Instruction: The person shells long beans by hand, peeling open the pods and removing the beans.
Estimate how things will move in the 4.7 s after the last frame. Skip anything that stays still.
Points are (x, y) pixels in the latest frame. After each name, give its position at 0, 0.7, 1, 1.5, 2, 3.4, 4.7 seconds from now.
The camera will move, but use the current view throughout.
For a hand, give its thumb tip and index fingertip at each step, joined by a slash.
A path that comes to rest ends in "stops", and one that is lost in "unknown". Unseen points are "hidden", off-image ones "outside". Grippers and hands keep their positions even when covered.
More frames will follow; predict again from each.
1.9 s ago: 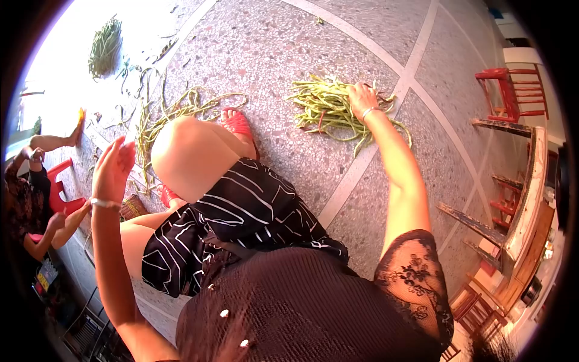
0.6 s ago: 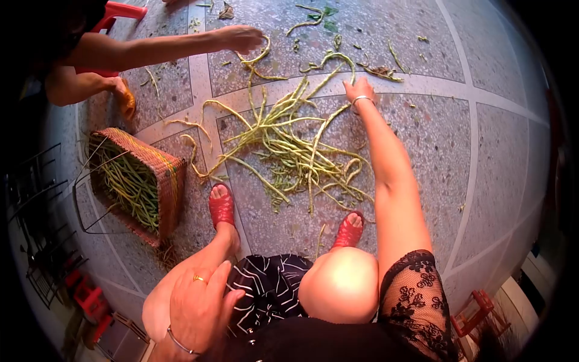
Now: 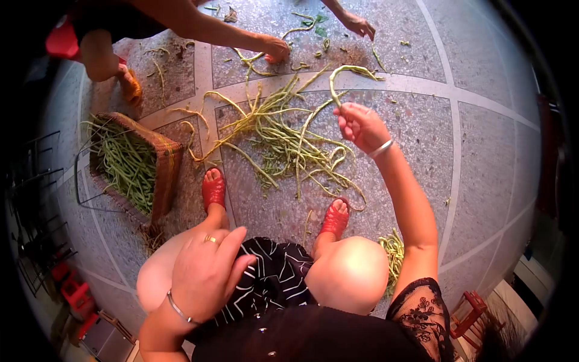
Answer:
long green bean pod: (340, 71) (214, 294) (236, 303) (260, 318) (256, 336) (260, 305) (283, 306)
left hand: (249, 258)/(243, 230) (220, 307)/(235, 292) (234, 293)/(242, 279) (254, 307)/(250, 301) (245, 319)/(241, 317) (182, 313)/(179, 301) (204, 303)/(175, 290)
right hand: (345, 107)/(339, 113) (278, 328)/(278, 311) (262, 337)/(257, 324) (271, 300)/(271, 289) (266, 318)/(255, 307) (274, 301)/(270, 293) (283, 310)/(287, 307)

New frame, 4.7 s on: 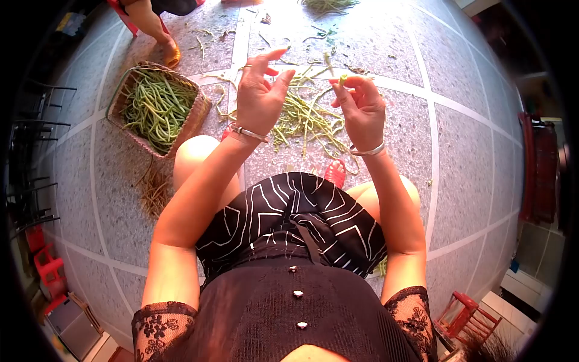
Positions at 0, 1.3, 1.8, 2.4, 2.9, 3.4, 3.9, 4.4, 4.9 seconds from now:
long green bean pod: (338, 80) (328, 75) (339, 82) (433, 206) (399, 227) hidden hidden hidden hidden
pale long bean pod: hidden hidden hidden hidden hidden (311, 107) (311, 107) (311, 99) (290, 90)
left hand: (293, 73)/(287, 53) (307, 106)/(307, 104) (305, 97)/(306, 100) (283, 115)/(276, 107) (267, 128)/(260, 122) (228, 99)/(232, 97) (248, 129)/(251, 133) (257, 125)/(260, 129) (257, 98)/(262, 99)
right hand: (337, 88)/(340, 82) (317, 108)/(315, 109) (362, 71)/(356, 66) (441, 203)/(438, 204) (395, 228)/(396, 227) (417, 178)/(414, 175) (320, 102)/(319, 103) (293, 100)/(295, 101) (286, 87)/(289, 86)

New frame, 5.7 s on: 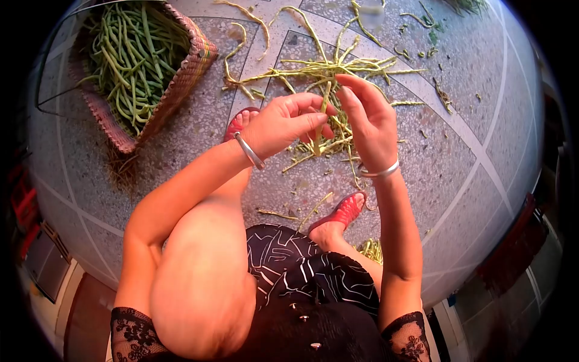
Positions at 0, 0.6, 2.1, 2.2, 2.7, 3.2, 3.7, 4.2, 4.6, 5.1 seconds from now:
pale long bean pod: (323, 110) (322, 118) (264, 110) (263, 113) (289, 146) (248, 138) (227, 143) (240, 156) (255, 149) (277, 153)
pale long bean pod: (289, 86) (289, 86) (289, 86) (289, 86) (289, 86) (289, 86) (289, 86) (296, 120) (282, 132) (304, 103)
left hand: (326, 115)/(333, 114) (316, 119)/(320, 125) (203, 66)/(218, 62) (201, 73)/(207, 68) (283, 147)/(285, 142) (256, 109)/(261, 117) (238, 90)/(244, 89) (261, 109)/(266, 110) (274, 99)/(279, 105) (295, 125)/(298, 123)
right hand: (341, 94)/(341, 88) (331, 117)/(326, 117) (328, 144)/(316, 143) (325, 143)/(315, 142) (294, 151)/(297, 145) (283, 150)/(282, 144) (310, 146)/(316, 148) (304, 147)/(304, 147) (294, 169)/(293, 165) (319, 103)/(314, 96)

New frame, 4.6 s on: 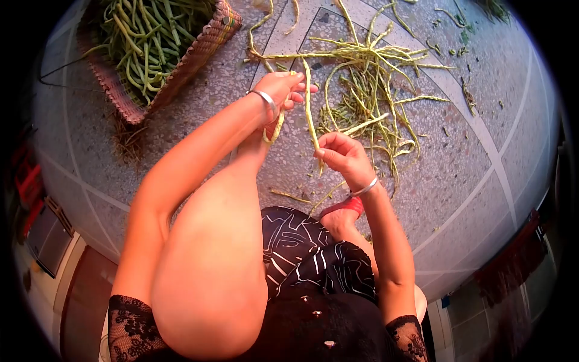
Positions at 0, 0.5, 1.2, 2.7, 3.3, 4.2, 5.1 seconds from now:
pale long bean pod: (276, 127) (303, 133) (317, 127) (272, 97) (298, 93) hidden hidden
pale long bean pod: (308, 110) (344, 85) (343, 94) (288, 95) (324, 95) hidden hidden
left hand: (303, 75)/(307, 82) (327, 104)/(328, 103) (337, 107)/(340, 114) (252, 43)/(272, 46) (292, 56)/(310, 54) (313, 87)/(318, 86) (299, 65)/(276, 76)
right hand: (320, 152)/(319, 148) (355, 85)/(349, 77) (347, 101)/(343, 102) (349, 113)/(349, 102) (299, 119)/(304, 105) (376, 279)/(379, 276) (388, 140)/(387, 137)

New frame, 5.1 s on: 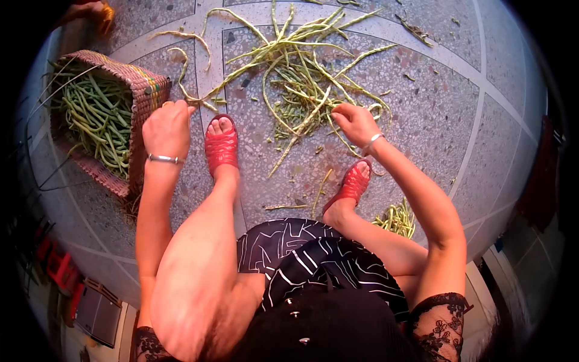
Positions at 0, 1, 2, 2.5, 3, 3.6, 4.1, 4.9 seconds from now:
pale long bean pod: hidden (297, 57) (234, 37) (219, 104) (231, 125) (222, 115) (176, 128) (198, 143)
left hand: (195, 104)/(187, 121) (204, 125)/(195, 122) (196, 92)/(203, 85) (207, 112)/(208, 100) (224, 131)/(223, 119) (210, 117)/(212, 113) (140, 95)/(150, 85) (189, 102)/(195, 96)
right hand: (335, 116)/(336, 114) (299, 72)/(299, 68) (238, 25)/(231, 31) (236, 108)/(232, 117) (239, 128)/(244, 126) (230, 114)/(227, 124) (317, 72)/(323, 74) outside

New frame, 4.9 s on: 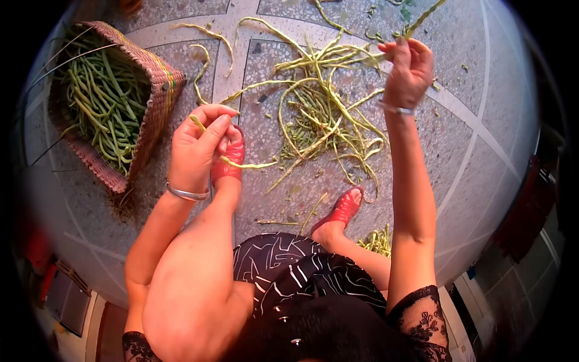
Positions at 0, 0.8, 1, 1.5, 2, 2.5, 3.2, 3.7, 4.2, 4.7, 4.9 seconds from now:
pale long bean pod: (230, 163) (237, 155) (236, 153) (247, 139) (219, 148) (209, 147) (186, 137) (208, 129) (248, 151) (205, 115) (207, 140)
pale long bean pod: (413, 28) (256, 133) (254, 132) (256, 129) (232, 134) (227, 122) (265, 112) (243, 110) (270, 132) (207, 89) (220, 146)
left hand: (226, 118)/(233, 113) (231, 108)/(244, 103) (228, 106)/(243, 104) (257, 139)/(261, 134) (198, 104)/(219, 103) (172, 95)/(192, 91) (178, 107)/(177, 92) (266, 155)/(277, 145) (263, 135)/(264, 133) (174, 99)/(189, 91) (183, 106)/(195, 92)
right hand: (400, 40)/(403, 41) (267, 149)/(267, 149) (272, 146)/(268, 142) (262, 129)/(264, 125) (330, 123)/(330, 120) (261, 148)/(256, 140) (311, 150)/(302, 151) (287, 156)/(288, 154) (277, 140)/(275, 141) (337, 93)/(336, 87) (336, 63)/(334, 58)

